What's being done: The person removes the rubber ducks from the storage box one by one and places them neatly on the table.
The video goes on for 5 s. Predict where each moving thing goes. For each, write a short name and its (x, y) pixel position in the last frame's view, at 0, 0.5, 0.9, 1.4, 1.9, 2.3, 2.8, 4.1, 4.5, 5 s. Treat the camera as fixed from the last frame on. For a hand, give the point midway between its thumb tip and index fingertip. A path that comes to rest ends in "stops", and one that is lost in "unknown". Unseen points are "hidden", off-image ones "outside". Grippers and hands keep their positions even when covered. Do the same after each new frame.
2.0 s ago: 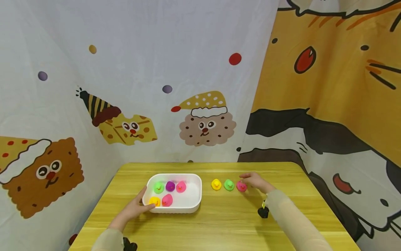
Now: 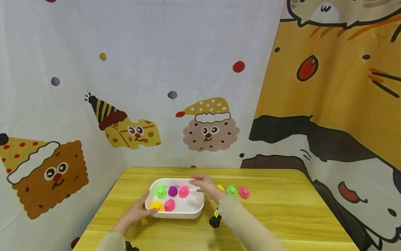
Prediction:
pink rubber duck: (184, 192) (184, 192) (184, 192) (184, 192) (183, 192) (183, 192) (183, 192) (185, 185) (186, 184) (193, 179)
right hand: (190, 181) (188, 181) (186, 183) (185, 187) (184, 190) (183, 191) (183, 192) (185, 185) (186, 183) (194, 179)

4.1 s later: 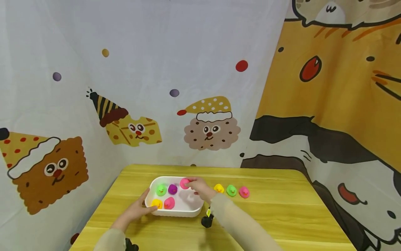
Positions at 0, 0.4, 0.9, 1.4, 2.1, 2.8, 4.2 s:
pink rubber duck: (185, 183) (186, 183) (193, 178) (201, 175) (215, 174) (229, 174) (253, 182)
right hand: (185, 183) (186, 182) (194, 177) (202, 175) (216, 173) (232, 174) (256, 181)

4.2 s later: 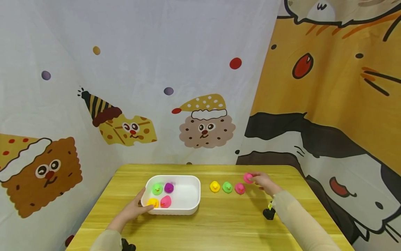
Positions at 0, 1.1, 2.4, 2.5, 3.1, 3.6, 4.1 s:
pink rubber duck: (248, 178) (254, 187) stops
right hand: (251, 177) (256, 187) (254, 180) (251, 177) (227, 172) (208, 176) (197, 180)

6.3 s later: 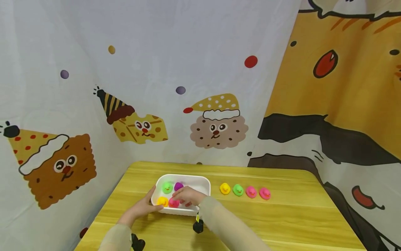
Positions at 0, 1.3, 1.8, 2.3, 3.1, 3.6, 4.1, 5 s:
pink rubber duck: (174, 202) (173, 202) (175, 199) (181, 193) (187, 190) (190, 189) (195, 187) (206, 185)
right hand: (172, 200) (170, 204) (173, 200) (179, 194) (185, 191) (189, 189) (194, 187) (206, 185)

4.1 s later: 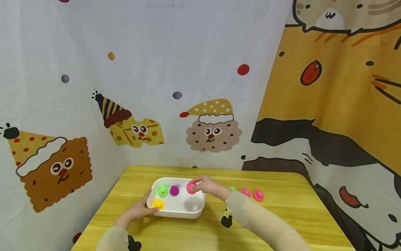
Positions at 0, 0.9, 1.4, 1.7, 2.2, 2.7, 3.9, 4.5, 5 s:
pink rubber duck: (191, 188) (201, 186) (209, 187) (212, 188) (216, 192) (219, 197) (220, 204) stops
right hand: (190, 188) (201, 187) (208, 187) (212, 187) (216, 191) (219, 197) (220, 204) stops

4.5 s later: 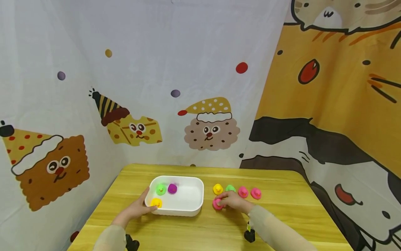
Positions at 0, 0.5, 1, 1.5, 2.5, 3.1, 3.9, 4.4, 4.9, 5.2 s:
right hand: (217, 203) (217, 204) (217, 194) (205, 183) (184, 181) (178, 184) (173, 188) (173, 190) stops

